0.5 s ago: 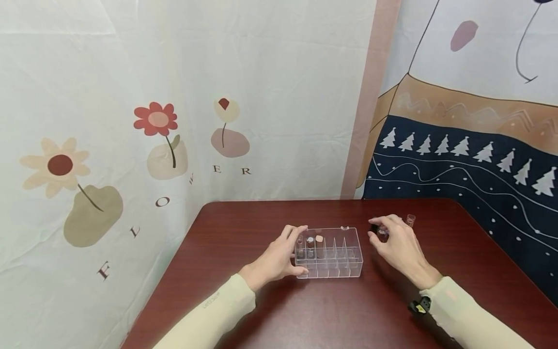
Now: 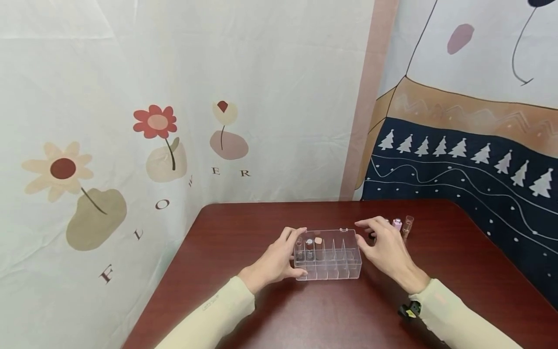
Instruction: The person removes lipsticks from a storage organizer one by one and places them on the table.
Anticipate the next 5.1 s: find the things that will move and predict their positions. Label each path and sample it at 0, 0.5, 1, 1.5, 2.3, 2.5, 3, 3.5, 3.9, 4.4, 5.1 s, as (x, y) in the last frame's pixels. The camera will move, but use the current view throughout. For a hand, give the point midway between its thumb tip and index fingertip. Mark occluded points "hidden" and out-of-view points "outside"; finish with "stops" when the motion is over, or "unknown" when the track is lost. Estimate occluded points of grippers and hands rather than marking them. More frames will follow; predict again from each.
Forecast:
right hand: (349, 232) (334, 236) (323, 242) (315, 245) (312, 245) stops

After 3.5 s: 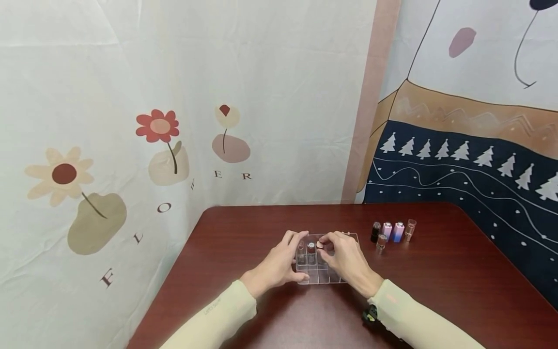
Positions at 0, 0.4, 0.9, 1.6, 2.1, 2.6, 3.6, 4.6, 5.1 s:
peach-capped lipstick: (320, 251) (320, 251) (320, 251) (320, 250) (320, 249) (321, 247) (328, 242) (348, 236) (366, 229)
right hand: (313, 248) (313, 247) (313, 247) (312, 246) (313, 244) (313, 242) (320, 236) (343, 230) (363, 222)

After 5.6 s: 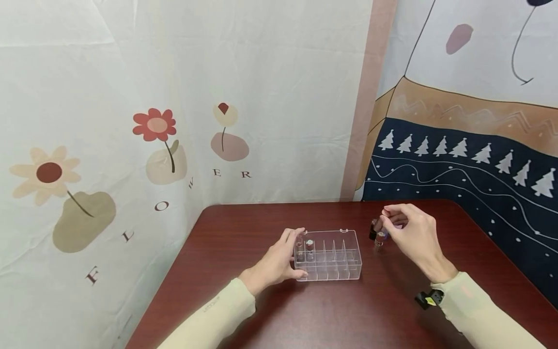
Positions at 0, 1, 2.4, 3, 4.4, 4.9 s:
peach-capped lipstick: (379, 223) (392, 229) (391, 237) stops
right hand: (377, 215) (388, 222) (385, 235) (384, 225) (309, 244) (303, 248)

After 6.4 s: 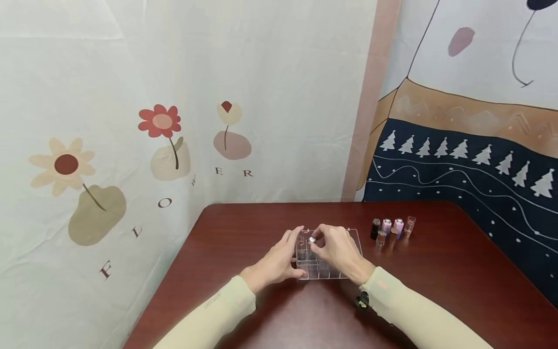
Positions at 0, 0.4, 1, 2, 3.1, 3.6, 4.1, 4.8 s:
silver-topped clear lipstick: (312, 246) (312, 244) (313, 243) (327, 236) (356, 225) (372, 220) (386, 218) (403, 216)
right hand: (305, 242) (306, 240) (307, 235) (321, 230) (353, 220) (369, 215) (386, 209) (401, 209)

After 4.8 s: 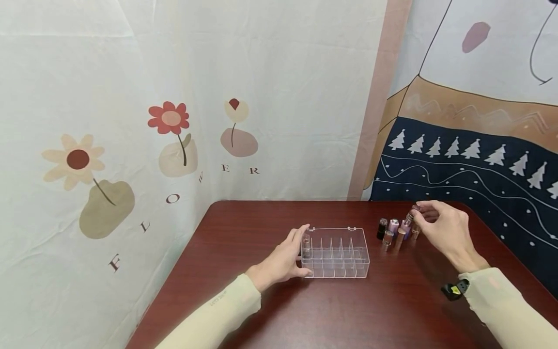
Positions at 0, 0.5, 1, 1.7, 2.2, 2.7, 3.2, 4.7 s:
silver-topped clear lipstick: (411, 216) (414, 225) (412, 233) (409, 240) stops
right hand: (409, 209) (411, 217) (409, 228) (406, 236) (408, 232) (402, 222) (384, 221) (327, 237)

